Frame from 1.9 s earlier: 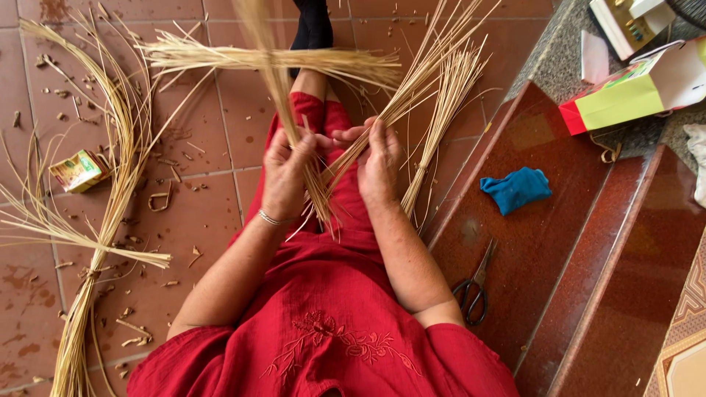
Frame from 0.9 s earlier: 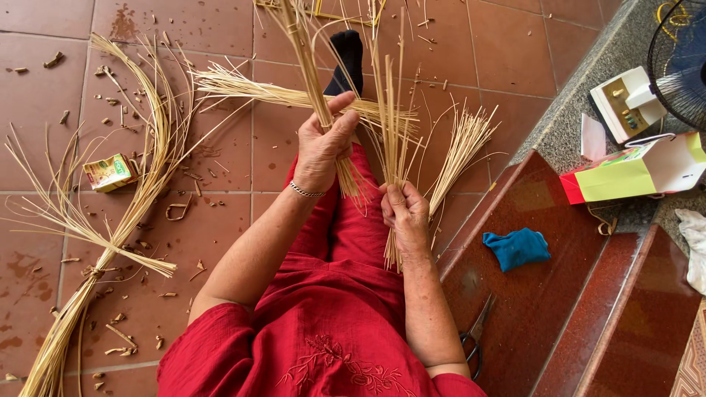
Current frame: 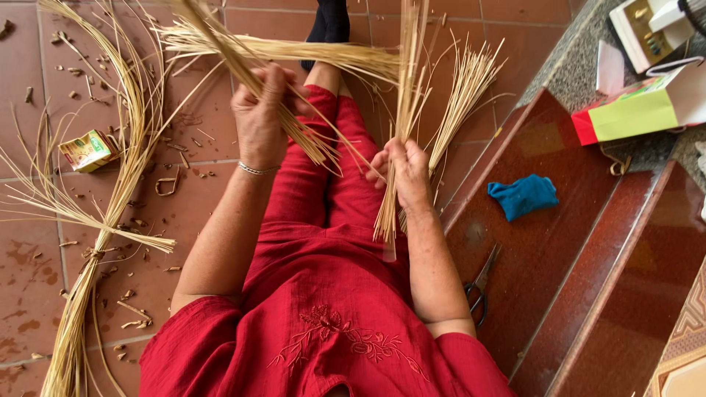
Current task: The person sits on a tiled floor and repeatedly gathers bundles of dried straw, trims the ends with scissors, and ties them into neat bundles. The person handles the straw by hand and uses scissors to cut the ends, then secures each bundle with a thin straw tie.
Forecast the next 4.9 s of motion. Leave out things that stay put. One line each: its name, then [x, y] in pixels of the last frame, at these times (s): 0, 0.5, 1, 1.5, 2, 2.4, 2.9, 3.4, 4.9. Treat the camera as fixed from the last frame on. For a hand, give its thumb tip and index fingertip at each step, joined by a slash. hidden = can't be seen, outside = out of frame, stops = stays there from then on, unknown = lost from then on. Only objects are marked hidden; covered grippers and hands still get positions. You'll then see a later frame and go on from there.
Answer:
long straw bundle: [245, 75] [194, 119] [206, 115] [239, 112] [296, 92] [293, 110] [293, 94] [314, 90] [285, 83]
short straw bundle: [402, 127] [492, 184] [557, 261] [554, 271] stops
few thin straw strands: [336, 132] [309, 192] [277, 199] [297, 185] [350, 153] [359, 146] [345, 136] [348, 131] [464, 217]
left hand: [272, 71]/[284, 77] [169, 80]/[181, 89] [192, 72]/[192, 84] [226, 63]/[231, 76] [316, 80]/[321, 83] [288, 84]/[300, 81] [302, 110]/[314, 97] [318, 125]/[326, 92] [285, 116]/[294, 100]
right hand: [397, 140]/[385, 148] [484, 182]/[476, 177] [537, 276]/[545, 274] [444, 198]/[451, 189] [370, 201]/[357, 191] [366, 178]/[358, 178] [351, 167]/[348, 163] [353, 165]/[346, 162] [489, 193]/[488, 190]

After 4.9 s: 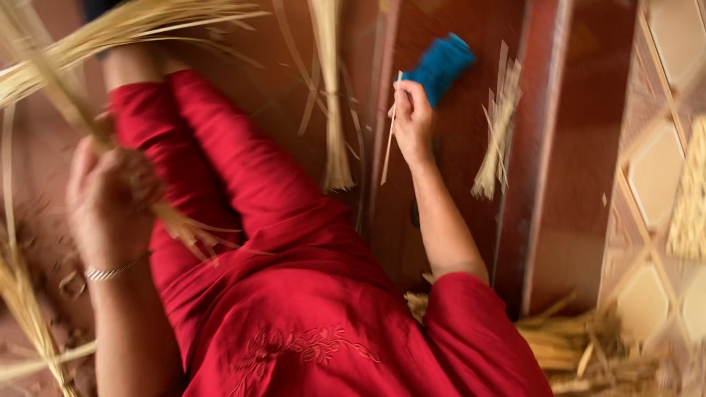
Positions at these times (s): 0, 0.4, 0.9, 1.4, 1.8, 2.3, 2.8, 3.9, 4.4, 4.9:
long straw bundle: [83, 119] [137, 154] [211, 81] [256, 57] [225, 31] [253, 35] [251, 50] [249, 45] [230, 51] [223, 54]
few thin straw strands: [392, 127] [503, 110] hidden hidden hidden hidden hidden hidden hidden hidden
left hand: [119, 157]/[115, 129] [134, 150]/[130, 133] [233, 139]/[216, 118] [242, 146]/[247, 127] [237, 137]/[242, 119] [247, 137]/[257, 122] [245, 139]/[257, 130] [243, 145]/[242, 122] [232, 139]/[238, 119] [225, 136]/[239, 126]
right hand: [401, 87]/[399, 84] [491, 116]/[498, 98] [293, 108]/[281, 96] [249, 110]/[239, 88] [256, 88]/[248, 86] [300, 72]/[286, 80] [301, 68]/[281, 72] [262, 134]/[262, 136] [269, 141]/[273, 159] [278, 123]/[279, 146]

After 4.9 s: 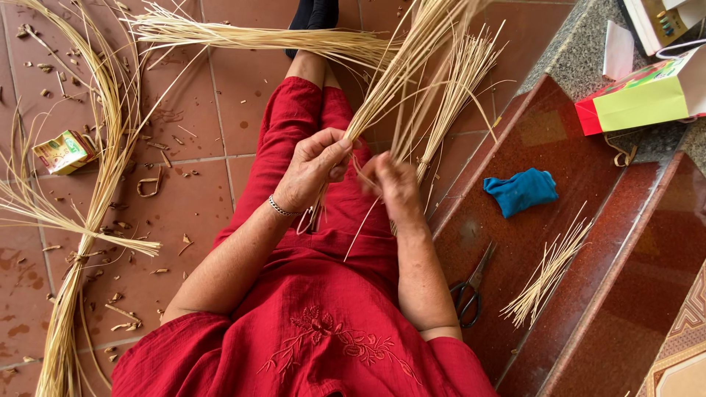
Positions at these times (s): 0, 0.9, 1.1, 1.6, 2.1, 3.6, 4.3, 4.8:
long straw bundle: [384, 90] [432, 134] [451, 132] [489, 133] [484, 132] [495, 139] [505, 151] [485, 131]
small bent straw scrap: hidden [353, 223] [343, 232] [276, 207] [204, 90] stops
single long straw strand: hidden hidden hidden hidden hidden [189, 184] [165, 157] [145, 133]
left hand: [345, 143]/[357, 143] [355, 185]/[359, 196] [342, 195]/[343, 208] [258, 179]/[265, 188] [295, 182]/[296, 173] outside outside [153, 140]/[151, 139]
right hand: [386, 157]/[370, 174] [420, 134]/[402, 140] [440, 131]/[422, 135] [484, 130]/[468, 128] [483, 129]/[467, 125] [499, 130]/[487, 128] [521, 142]/[509, 141] [499, 116]/[488, 120]

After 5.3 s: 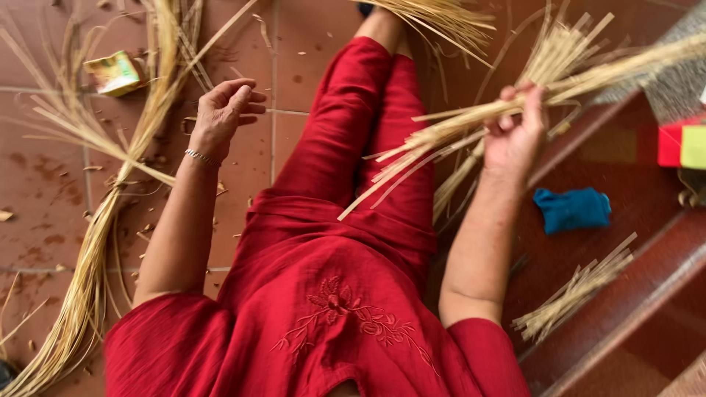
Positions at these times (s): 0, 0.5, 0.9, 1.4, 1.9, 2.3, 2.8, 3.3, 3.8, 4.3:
long straw bundle: [529, 99] [504, 118] [434, 125] [410, 130] [420, 105] [407, 102] [415, 98] [404, 101] [412, 99] [400, 98]
left hand: [247, 91]/[251, 84] [317, 166]/[342, 164] [365, 168]/[381, 144] [360, 214]/[366, 219] [367, 152]/[382, 172] [375, 147]/[373, 160] [385, 156]/[383, 160] [386, 156]/[394, 153] [398, 159]/[391, 161] [391, 146]/[386, 151]
right hand: [544, 91]/[528, 90] [527, 97]/[506, 98] [431, 112]/[417, 114] [377, 172]/[367, 154] [442, 118]/[432, 97] [443, 115]/[437, 98] [432, 111]/[427, 95] [451, 107]/[455, 81] [439, 116]/[436, 93] [385, 179]/[389, 170]

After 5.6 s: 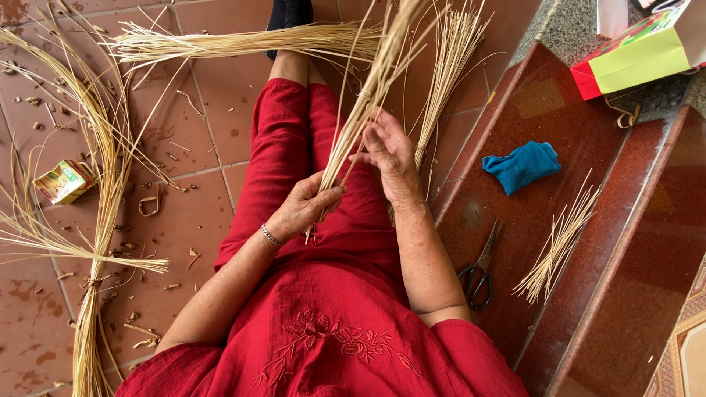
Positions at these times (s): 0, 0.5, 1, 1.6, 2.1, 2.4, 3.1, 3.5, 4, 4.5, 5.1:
long straw bundle: [370, 97] [376, 115] [353, 148] [368, 135] [375, 161] [386, 154] [365, 93] [346, 104] [338, 93] [323, 118] [334, 131]
left hand: [339, 189]/[343, 190] [350, 182]/[355, 191] [346, 226]/[350, 214] [348, 211]/[353, 209] [363, 266]/[368, 264] [362, 269]/[367, 255] [337, 146]/[342, 130] [339, 141]/[343, 127] [335, 132]/[335, 119] [323, 133]/[322, 129] [303, 154]/[316, 140]
right hand: [370, 129]/[367, 111] [374, 115]/[353, 109] [347, 155]/[334, 141] [356, 156]/[345, 145] [366, 199]/[351, 187] [362, 219]/[344, 218] [363, 186]/[352, 181] [361, 188]/[344, 192] [360, 188]/[350, 179] [364, 185]/[346, 182] [363, 181]/[351, 182]

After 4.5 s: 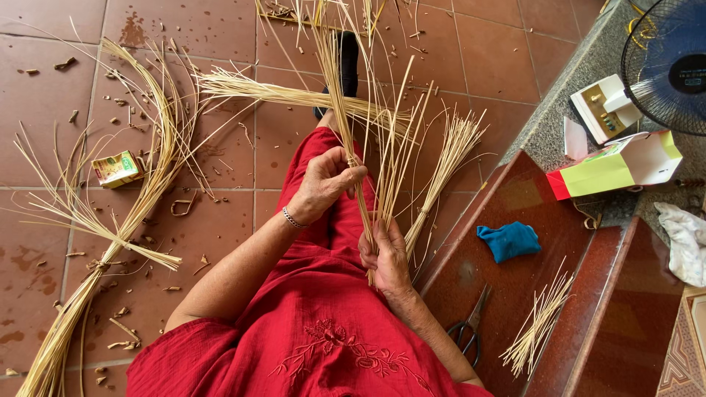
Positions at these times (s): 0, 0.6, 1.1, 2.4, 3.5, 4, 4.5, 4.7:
long straw bundle: [362, 160] [372, 168] [356, 167] [401, 154] [411, 184] [406, 186] [405, 189] [405, 183]
left hand: [362, 168]/[360, 167] [350, 175]/[361, 168] [338, 171]/[342, 170] [375, 191]/[383, 177] [369, 205]/[367, 197] [368, 212]/[368, 204] [365, 205]/[362, 205] [363, 202]/[356, 204]
right hand: [381, 223]/[366, 218] [383, 218]/[370, 219] [374, 226]/[356, 233] [346, 226]/[335, 224] [409, 195]/[411, 191] [407, 197]/[403, 192] [392, 196]/[402, 188] [386, 196]/[394, 186]

